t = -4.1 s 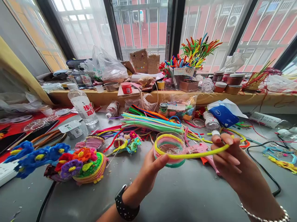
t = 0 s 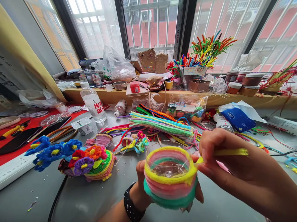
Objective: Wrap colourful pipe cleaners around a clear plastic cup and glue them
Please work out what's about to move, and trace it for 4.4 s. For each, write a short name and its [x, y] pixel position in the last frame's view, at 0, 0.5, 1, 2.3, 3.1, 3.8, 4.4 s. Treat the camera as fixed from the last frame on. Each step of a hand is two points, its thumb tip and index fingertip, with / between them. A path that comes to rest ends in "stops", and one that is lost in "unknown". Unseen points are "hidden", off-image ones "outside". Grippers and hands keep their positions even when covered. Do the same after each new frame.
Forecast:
yellow pipe cleaner: [176, 181] [180, 183] [179, 169] [177, 143] [175, 144] [174, 145] [173, 149]
right hand: [198, 163]/[205, 167] [197, 176]/[186, 163] [197, 161]/[188, 157] [189, 140]/[184, 140] [183, 143]/[180, 140] [182, 145]/[179, 143] [185, 148]/[180, 148]

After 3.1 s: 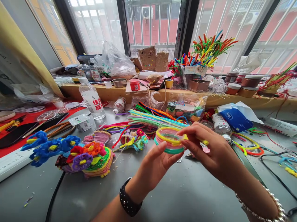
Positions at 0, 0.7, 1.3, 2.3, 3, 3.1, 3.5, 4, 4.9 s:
clear plastic cup wrapped in green and pink pipe cleaners: [170, 141] [170, 142] [169, 141] [168, 143] [169, 143] [170, 143] [168, 142] [168, 142] [160, 135]
yellow pipe cleaner: [174, 142] [173, 143] [173, 147] [172, 150] [173, 148] [173, 148] [172, 147] [173, 148] [168, 133]
left hand: [166, 141]/[174, 128] [165, 140]/[175, 129] [160, 138]/[172, 131] [153, 134]/[173, 133] [155, 135]/[174, 132] [155, 134]/[175, 133] [155, 132]/[175, 133] [155, 131]/[173, 132] [153, 130]/[159, 124]
right hand: [183, 141]/[179, 138] [182, 142]/[179, 141] [185, 146]/[180, 145] [184, 149]/[179, 148] [184, 150]/[178, 137] [185, 149]/[180, 138] [193, 140]/[182, 138] [198, 150]/[197, 154] [184, 168]/[189, 175]

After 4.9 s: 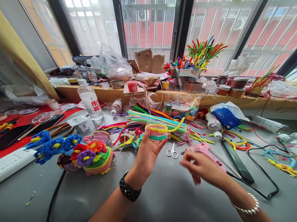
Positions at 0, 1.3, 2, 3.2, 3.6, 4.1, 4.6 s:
clear plastic cup wrapped in green and pink pipe cleaners: [157, 132] [168, 140] stops
yellow pipe cleaner: [165, 131] [179, 148] [178, 149] stops
pink hot glue gun: [204, 151] [215, 134] [218, 141] [218, 141] [220, 138] [220, 137] [221, 135]
left hand: [150, 128]/[156, 123] [159, 137]/[172, 133] [157, 135]/[171, 131] [157, 136]/[169, 130] [157, 135]/[169, 131] [156, 136]/[170, 132] [157, 135]/[172, 132]
right hand: [179, 162]/[184, 168] [205, 142]/[217, 140] [208, 150]/[222, 162] [209, 149]/[222, 162] [212, 148]/[225, 161] [214, 146]/[226, 161] [213, 144]/[225, 160]

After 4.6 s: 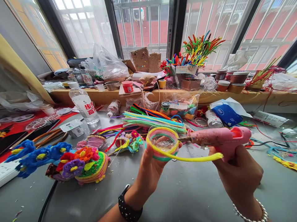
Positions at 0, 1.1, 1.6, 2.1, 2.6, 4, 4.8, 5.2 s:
clear plastic cup wrapped in green and pink pipe cleaners: [162, 144] [164, 145] [165, 146] [166, 147] [167, 148] [173, 151] [159, 140] [163, 141]
yellow pipe cleaner: [173, 157] [172, 163] [171, 164] [170, 166] [171, 167] [174, 168] [171, 152] [173, 153]
pink hot glue gun: [222, 138] [221, 135] [220, 135] [220, 135] [219, 134] [215, 133] [196, 143] [202, 144]
left hand: [151, 140]/[167, 135] [151, 141]/[169, 136] [152, 140]/[170, 136] [153, 143]/[171, 137] [154, 144]/[172, 137] [162, 147]/[173, 134] [152, 135]/[159, 129] [156, 136]/[164, 133]
right hand: [214, 146]/[228, 164] [214, 145]/[229, 161] [213, 144]/[229, 159] [213, 144]/[229, 160] [213, 145]/[229, 159] [208, 142]/[222, 155] [196, 147]/[201, 149] [206, 160]/[199, 152]

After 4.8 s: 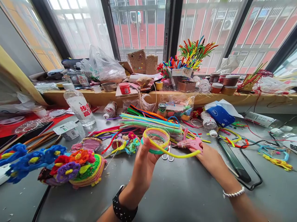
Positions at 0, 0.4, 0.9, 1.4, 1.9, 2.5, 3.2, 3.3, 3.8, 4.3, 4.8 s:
clear plastic cup wrapped in green and pink pipe cleaners: [156, 141] [159, 142] [163, 144] [166, 146] [169, 148] [173, 153] [178, 157] [178, 157] [178, 159] [179, 161] [179, 165]
yellow pipe cleaner: [167, 153] [169, 154] [172, 155] [175, 155] [177, 156] [179, 160] [182, 165] [182, 165] [182, 168] [182, 171] [182, 176]
left hand: [149, 136]/[155, 131] [153, 137]/[161, 134] [156, 139]/[162, 134] [156, 140]/[169, 138] [158, 141]/[172, 140] [162, 144]/[180, 145] [163, 146]/[186, 150] [164, 147]/[187, 151] [164, 148]/[188, 152] [163, 148]/[189, 156] [162, 147]/[192, 161]
right hand: [192, 147]/[196, 149] [200, 159]/[194, 152] [200, 157]/[199, 161] [203, 151]/[203, 157] [206, 149]/[206, 156] [209, 150]/[207, 155] [208, 151]/[208, 155] [208, 151]/[208, 155] [206, 153]/[206, 156] [205, 154]/[206, 158] [206, 159]/[208, 163]

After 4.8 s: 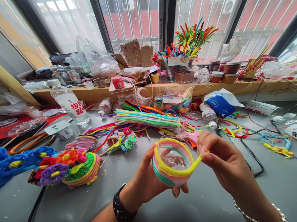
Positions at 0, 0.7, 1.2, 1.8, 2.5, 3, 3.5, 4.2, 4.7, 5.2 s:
clear plastic cup wrapped in green and pink pipe cleaners: [173, 162] [174, 163] [173, 161] [170, 149] [172, 147] [170, 149] [170, 150] [171, 157] [174, 159] [175, 158]
yellow pipe cleaner: [175, 173] [176, 176] [175, 164] [172, 150] [173, 147] [171, 150] [171, 152] [173, 171] [173, 173] [174, 161]
left hand: [154, 144]/[188, 157] [155, 142]/[189, 162] [155, 139]/[187, 145] [159, 150]/[180, 142] [165, 147]/[177, 135] [166, 149]/[176, 135] [164, 150]/[177, 143] [165, 166]/[174, 134] [169, 167]/[180, 138] [170, 155]/[185, 153]
right hand: [202, 154]/[204, 159] [199, 153]/[201, 159] [198, 149]/[200, 155] [195, 146]/[199, 150] [193, 147]/[198, 152] [189, 150]/[194, 155] [190, 153]/[194, 158] [194, 166]/[202, 170] [195, 168]/[200, 158] [191, 166]/[186, 165]

